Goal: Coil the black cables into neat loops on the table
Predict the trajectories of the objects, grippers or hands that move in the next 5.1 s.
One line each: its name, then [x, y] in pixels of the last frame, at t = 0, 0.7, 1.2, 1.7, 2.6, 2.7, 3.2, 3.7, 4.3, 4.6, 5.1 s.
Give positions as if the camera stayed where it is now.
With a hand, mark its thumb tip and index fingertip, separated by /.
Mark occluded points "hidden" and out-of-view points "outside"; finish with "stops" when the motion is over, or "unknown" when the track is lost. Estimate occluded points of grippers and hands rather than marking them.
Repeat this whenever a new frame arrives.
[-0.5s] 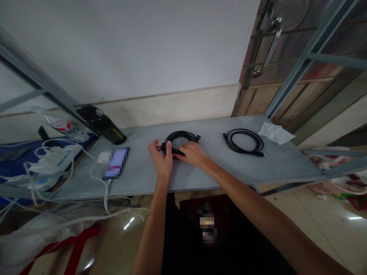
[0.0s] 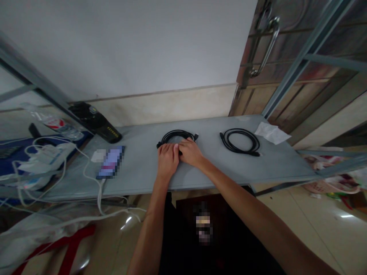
thinner black coiled cable: [240, 141] [240, 141] [240, 141] [240, 141] [246, 138] [246, 139] [207, 139] [195, 144] stops
left hand: [177, 146]/[180, 150] [171, 146]/[170, 143] [171, 147]/[170, 141] [185, 151]/[183, 146] [188, 153]/[185, 150] [189, 153]/[185, 150] [182, 151]/[185, 152] [180, 150]/[184, 154] [181, 151]/[184, 153] [181, 151]/[185, 152] [181, 151]/[182, 157]
right hand: [178, 151]/[177, 151] [173, 157]/[176, 151] [173, 157]/[176, 153] [192, 153]/[193, 143] [237, 148]/[240, 150] [237, 148]/[239, 149] [191, 152]/[194, 151] [185, 161]/[185, 159] [188, 156]/[185, 154] [196, 151]/[192, 146] [198, 152]/[192, 146]

